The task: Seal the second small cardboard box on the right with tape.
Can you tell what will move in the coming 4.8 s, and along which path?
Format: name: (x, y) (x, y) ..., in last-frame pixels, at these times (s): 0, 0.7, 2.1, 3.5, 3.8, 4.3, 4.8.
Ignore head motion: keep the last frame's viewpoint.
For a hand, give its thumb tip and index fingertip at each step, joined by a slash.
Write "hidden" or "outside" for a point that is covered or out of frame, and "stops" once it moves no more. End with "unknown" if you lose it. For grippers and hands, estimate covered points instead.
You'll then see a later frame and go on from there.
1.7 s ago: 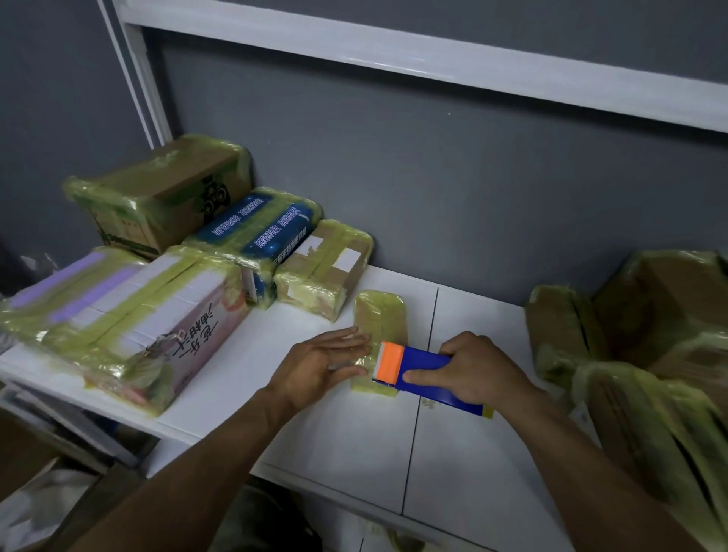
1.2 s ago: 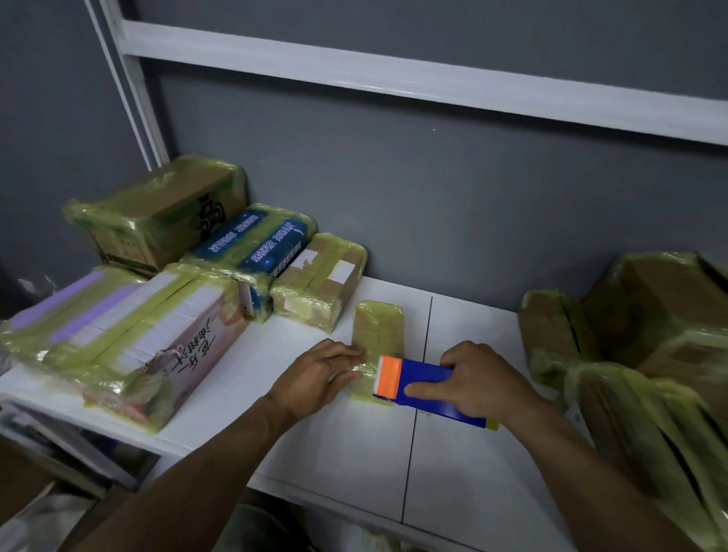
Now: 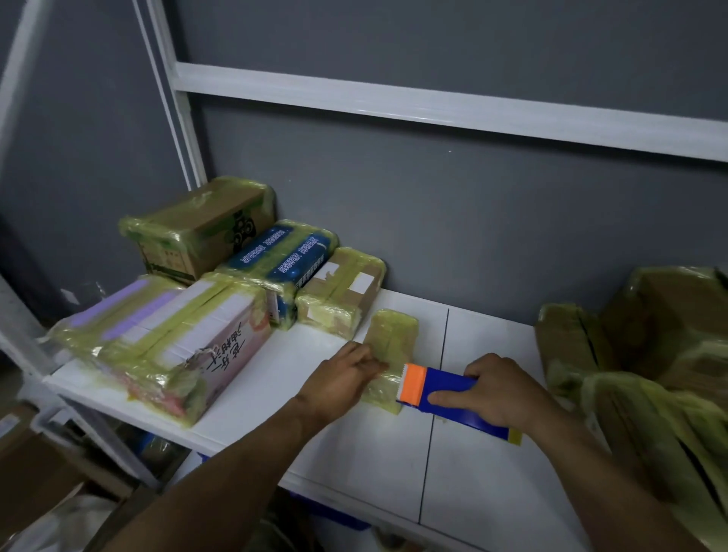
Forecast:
blue and orange tape dispenser: (453, 398) (451, 405) (445, 413) (438, 398) (464, 395) (454, 396) (414, 383)
small yellow-taped cardboard box: (387, 356) (378, 357) (379, 352) (384, 354) (387, 352) (361, 359) (294, 331)
left hand: (376, 379)/(389, 359) (380, 385)/(382, 372) (405, 383)/(382, 357) (409, 390)/(366, 348) (416, 386)/(361, 343) (375, 397)/(344, 348) (307, 357)/(273, 322)
right hand: (428, 398)/(463, 395) (424, 405)/(457, 398) (425, 411)/(460, 407) (426, 397)/(460, 409) (456, 383)/(473, 409) (452, 380)/(454, 412) (410, 363)/(415, 389)

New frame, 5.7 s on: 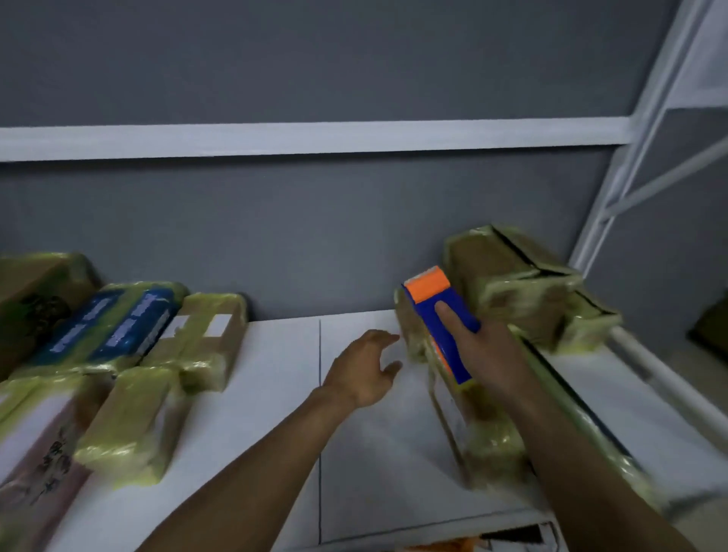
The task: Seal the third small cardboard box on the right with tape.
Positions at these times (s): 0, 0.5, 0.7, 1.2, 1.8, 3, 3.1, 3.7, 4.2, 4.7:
blue and orange tape dispenser: (442, 324) (494, 318) (460, 309) (328, 318) (316, 344) (295, 364) (297, 364) (276, 375) (238, 407) (315, 372)
taped cardboard box with white shipping label: (478, 415) (482, 402) (448, 392) (301, 396) (306, 400) (303, 422) stops
left hand: (400, 362)/(397, 335) (460, 359)/(449, 337) (422, 357)/(404, 328) (265, 379)/(252, 376) (257, 387)/(246, 367) (232, 353)/(242, 359) (230, 354)/(243, 364) (206, 374)/(228, 377) (177, 411)/(185, 403) (190, 390)/(189, 389)
right hand: (440, 305)/(453, 347) (491, 301)/(506, 340) (451, 292)/(472, 327) (309, 293)/(346, 322) (292, 323)/(326, 334) (275, 352)/(301, 355) (279, 354)/(302, 356) (256, 372)/(286, 368) (210, 403)/(250, 390) (278, 367)/(317, 356)

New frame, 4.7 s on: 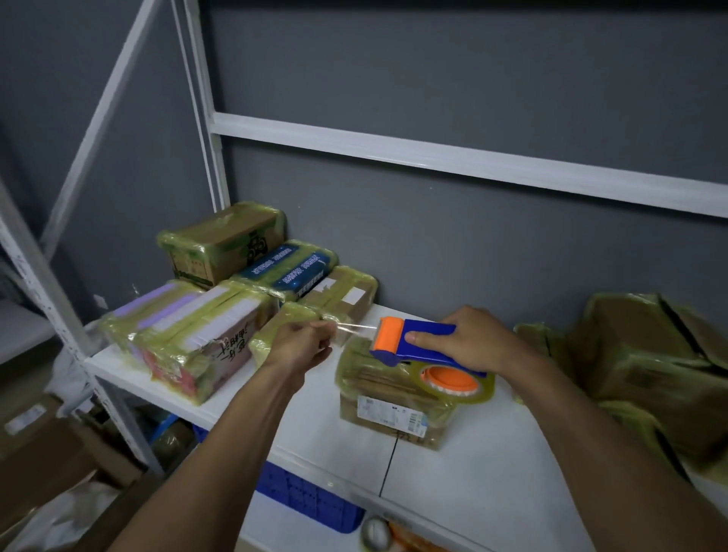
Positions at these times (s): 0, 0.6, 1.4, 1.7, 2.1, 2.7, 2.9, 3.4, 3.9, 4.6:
blue and orange tape dispenser: (430, 354) (431, 341) (419, 349) (420, 351) (420, 352) (392, 341) (389, 342) (390, 340) (411, 347) (417, 350)
taped cardboard box with white shipping label: (396, 395) (396, 395) (396, 395) (396, 395) (399, 394) (377, 393) stops
left hand: (335, 329)/(335, 328) (308, 338)/(309, 336) (339, 364)/(332, 371) (346, 368)/(339, 381) (359, 346)/(365, 358) (334, 349)/(340, 356) (337, 355)/(344, 329) (369, 393)/(349, 335) (366, 390)/(344, 337) (381, 397)/(359, 347)
right hand: (406, 336)/(434, 344) (401, 324)/(436, 329) (386, 341)/(422, 334) (387, 338)/(427, 341) (390, 334)/(431, 340) (377, 326)/(383, 319) (381, 330)/(378, 316) (383, 336)/(387, 313) (400, 339)/(402, 317) (409, 341)/(412, 323)

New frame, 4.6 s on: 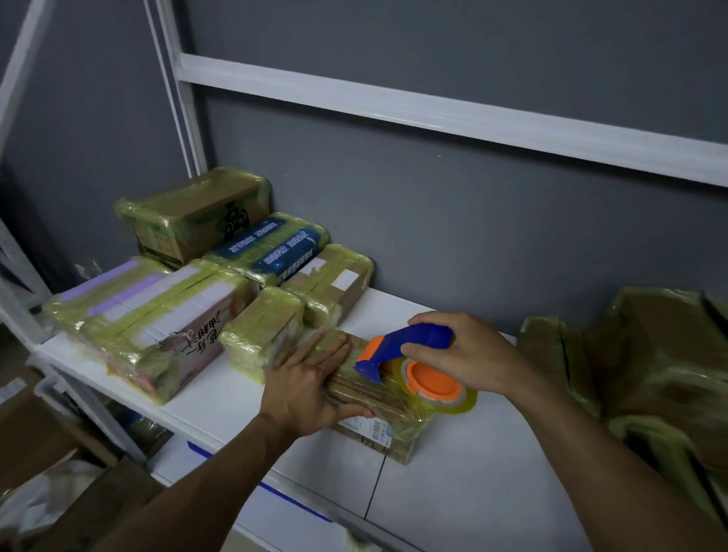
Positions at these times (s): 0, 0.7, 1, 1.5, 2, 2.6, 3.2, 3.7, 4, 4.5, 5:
blue and orange tape dispenser: (414, 360) (423, 371) (427, 372) (461, 391) (451, 388) (470, 404) (488, 428) (478, 433) (495, 441) (473, 454) (453, 440)
taped cardboard box with white shipping label: (364, 395) (362, 389) (361, 388) (365, 387) (361, 378) (363, 380) (368, 373) (363, 376) (368, 376) (372, 369) (367, 361)
left hand: (369, 410)/(346, 345) (379, 416)/(366, 341) (380, 412)/(364, 345) (381, 404)/(365, 343) (387, 405)/(374, 326) (403, 419)/(388, 347) (405, 424)/(418, 360) (415, 419)/(417, 364) (414, 418)/(416, 360) (417, 418)/(419, 362) (419, 395)/(415, 353)
right hand: (404, 349)/(409, 324) (414, 352)/(420, 332) (419, 353)/(426, 340) (448, 377)/(451, 351) (444, 372)/(449, 361) (457, 390)/(467, 369) (481, 423)/(493, 393) (461, 425)/(459, 402) (484, 432)/(472, 414) (460, 453)/(451, 424) (444, 446)/(441, 410)

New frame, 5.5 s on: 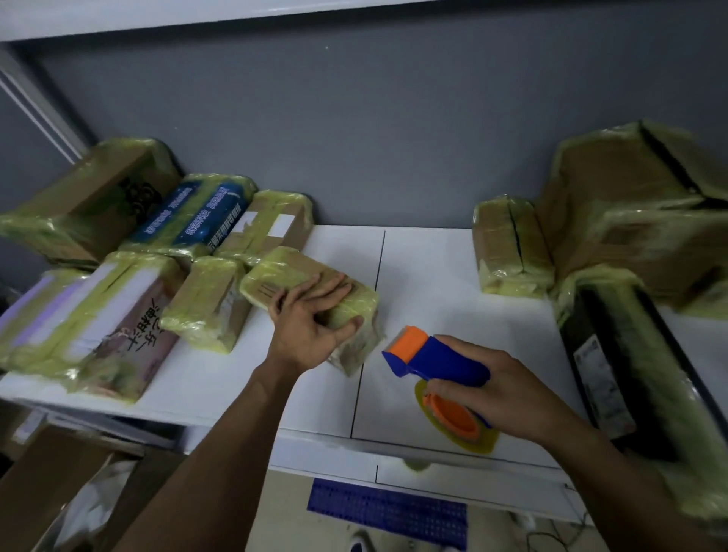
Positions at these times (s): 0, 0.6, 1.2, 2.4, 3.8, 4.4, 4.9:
blue and orange tape dispenser: (441, 378) (415, 377) (401, 365) (445, 339) (398, 329) (395, 324) (391, 310)
taped cardboard box with white shipping label: (313, 305) (310, 304) (310, 303) (344, 292) (349, 280) stops
left hand: (361, 319)/(353, 283) (370, 332)/(350, 286) (364, 323)/(351, 288) (371, 337)/(366, 292) (340, 302)/(347, 300) (283, 315)/(289, 316) (299, 304)/(306, 311)
right hand: (436, 385)/(426, 346) (399, 380)/(398, 349) (380, 367)/(386, 346) (430, 339)/(443, 350) (389, 348)/(422, 342) (381, 336)/(425, 331) (372, 323)/(409, 287)

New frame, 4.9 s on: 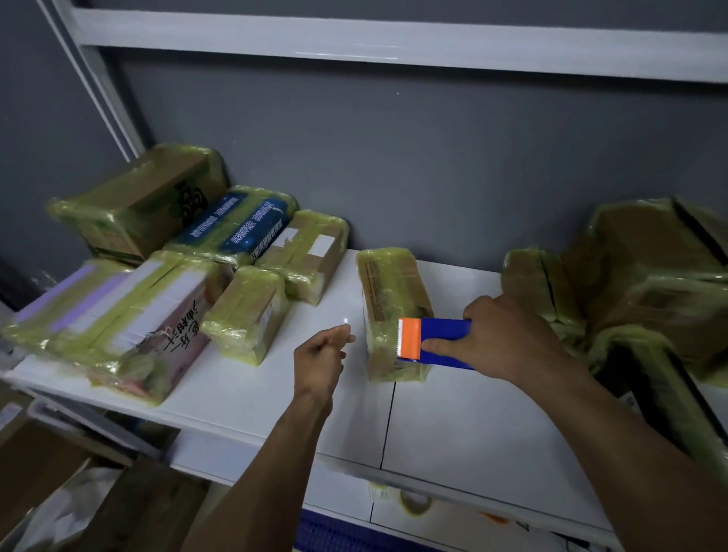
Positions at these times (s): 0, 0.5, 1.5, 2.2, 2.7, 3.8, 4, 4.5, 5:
blue and orange tape dispenser: (441, 343) (440, 333) (441, 328) (451, 326) (459, 329) (482, 350) (473, 354) (446, 351) (437, 346)
left hand: (346, 325)/(352, 333) (362, 324)/(351, 316) (383, 329)/(386, 309) (382, 334)/(391, 310) (368, 322)/(378, 308) (381, 327)/(397, 315) (376, 329)/(390, 318) (398, 336)/(392, 320) (394, 335)/(390, 320)
right hand: (425, 353)/(458, 322) (420, 335)/(463, 319) (422, 332)/(457, 318) (428, 327)/(470, 316) (442, 326)/(482, 332) (461, 347)/(499, 345) (452, 352)/(490, 350) (428, 349)/(466, 348) (420, 341)/(461, 341)

